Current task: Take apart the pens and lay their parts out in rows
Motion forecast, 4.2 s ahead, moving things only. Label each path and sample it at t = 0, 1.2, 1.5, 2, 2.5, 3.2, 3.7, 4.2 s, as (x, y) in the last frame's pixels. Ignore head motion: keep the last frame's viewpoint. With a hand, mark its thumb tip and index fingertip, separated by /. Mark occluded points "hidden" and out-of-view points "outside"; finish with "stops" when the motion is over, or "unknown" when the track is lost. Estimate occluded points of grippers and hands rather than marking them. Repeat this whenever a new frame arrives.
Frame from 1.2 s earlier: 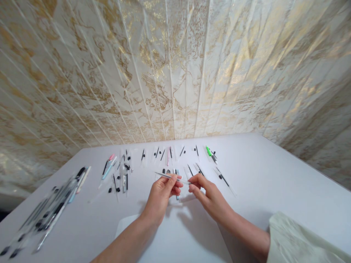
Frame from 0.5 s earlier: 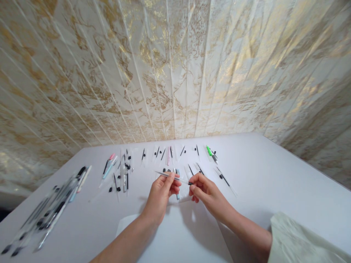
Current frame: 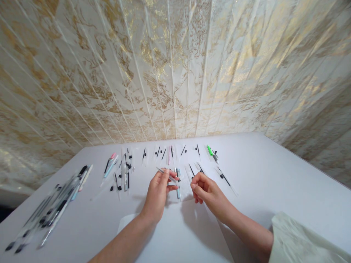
clear pen barrel: (168, 176) (150, 171) (153, 186) stops
black ink refill: hidden (179, 203) (179, 203) (189, 212) (187, 221) (165, 200) (151, 183) (150, 186)
left hand: (170, 169)/(174, 175) (154, 173)/(145, 188) (156, 178)/(147, 193) (166, 191)/(169, 189) (171, 206)/(172, 201) (160, 185)/(159, 190) (152, 175)/(151, 177) (182, 210)/(181, 207)
right hand: (190, 183)/(194, 187) (186, 215)/(184, 217) (186, 216)/(184, 218) (182, 203)/(185, 211) (181, 211)/(184, 220) (179, 209)/(181, 216) (180, 208)/(182, 216) (184, 214)/(181, 216)

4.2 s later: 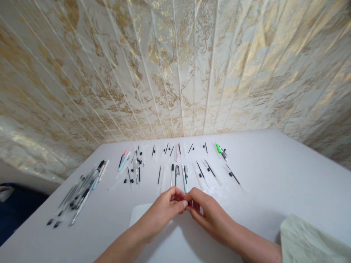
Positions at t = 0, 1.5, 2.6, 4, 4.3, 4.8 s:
cream white pen: (104, 170) (104, 170) (116, 163) (189, 182) (122, 157) (116, 162)
left hand: (189, 203)/(188, 201) (153, 180)/(157, 181) (116, 172)/(115, 175) (176, 187)/(178, 191) (120, 165)/(122, 167) (112, 170)/(113, 172)
right hand: (190, 207)/(187, 208) (191, 208)/(183, 207) (188, 210)/(183, 213) (199, 177)/(192, 177) (192, 187)/(187, 193) (191, 190)/(187, 198)

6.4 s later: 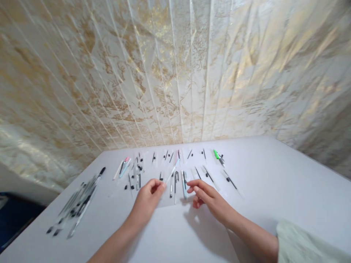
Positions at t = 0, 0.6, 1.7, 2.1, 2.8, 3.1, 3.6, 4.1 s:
light blue and white pen barrel: (171, 173) (203, 204) (201, 210) (203, 212) (202, 210) (200, 210) (194, 198) (190, 191)
translucent blue pen cap: (178, 162) (191, 189) (189, 195) (177, 180) (181, 195) (181, 195) hidden hidden
left hand: (166, 183)/(165, 189) (186, 185)/(190, 189) (187, 187)/(188, 191) (177, 178)/(177, 183) (192, 199)/(192, 199) (190, 197)/(188, 198) (185, 186)/(186, 188) (185, 185)/(184, 189)
right hand: (195, 187)/(189, 187) (191, 191)/(189, 206) (188, 196)/(190, 209) (189, 196)/(190, 205) (189, 206)/(190, 211) (188, 206)/(187, 211) (191, 193)/(188, 204) (189, 195)/(190, 203)

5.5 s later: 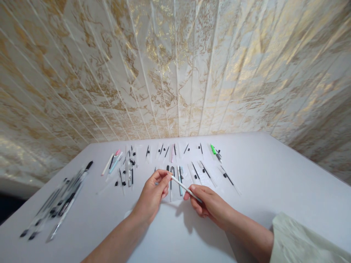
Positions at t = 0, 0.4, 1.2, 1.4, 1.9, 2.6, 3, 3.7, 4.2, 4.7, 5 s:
black ink refill with pen tip: hidden hidden hidden hidden hidden (169, 175) (168, 175) (143, 172) (145, 184) stops
left hand: (173, 174)/(171, 177) (172, 174)/(170, 176) (172, 174)/(171, 176) (172, 174)/(171, 176) (170, 173)/(168, 175) (166, 171)/(165, 172) (165, 170)/(164, 171) (136, 163)/(134, 166) (146, 167)/(145, 168) (152, 167)/(148, 169) (150, 166)/(147, 168)
right hand: (190, 184)/(187, 198) (190, 184)/(188, 196) (188, 187)/(189, 198) (187, 189)/(190, 194) (187, 187)/(189, 194) (190, 185)/(190, 195) (190, 185)/(189, 195) (188, 190)/(192, 193) stops

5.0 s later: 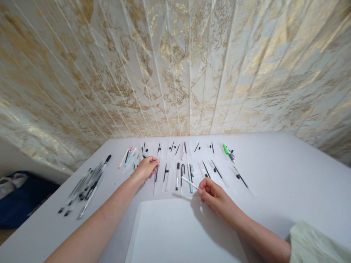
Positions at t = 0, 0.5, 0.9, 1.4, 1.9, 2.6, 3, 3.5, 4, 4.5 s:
left hand: (161, 161)/(159, 163) (159, 160)/(158, 162) (158, 162)/(159, 163) (162, 167)/(164, 168) (161, 168)/(163, 170) (159, 169)/(158, 171) (158, 170)/(158, 168) (149, 169)/(153, 166) (154, 173)/(160, 168) (149, 176)/(153, 172)

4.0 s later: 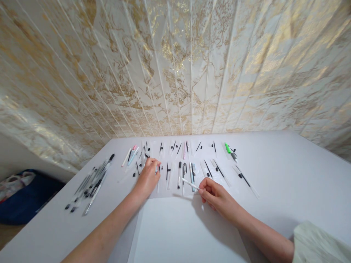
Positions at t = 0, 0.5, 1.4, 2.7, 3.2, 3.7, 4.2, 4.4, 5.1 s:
light blue and white pen barrel: (196, 187) (196, 187) (196, 187) (163, 170) (162, 174) stops
left hand: (156, 172)/(162, 167) (151, 175)/(155, 171) (162, 173)/(161, 171) (166, 164)/(164, 162) (163, 168)/(161, 166) (160, 170)/(159, 167) (161, 171)/(161, 169) (168, 191)/(170, 189) (178, 213)/(179, 210)
right hand: (198, 188)/(202, 193) (198, 189)/(202, 193) (198, 190)/(202, 195) (194, 195)/(198, 203) (195, 195)/(198, 203) (195, 196)/(198, 204) (194, 199)/(198, 205) (194, 203)/(198, 209) (198, 218)/(198, 223)

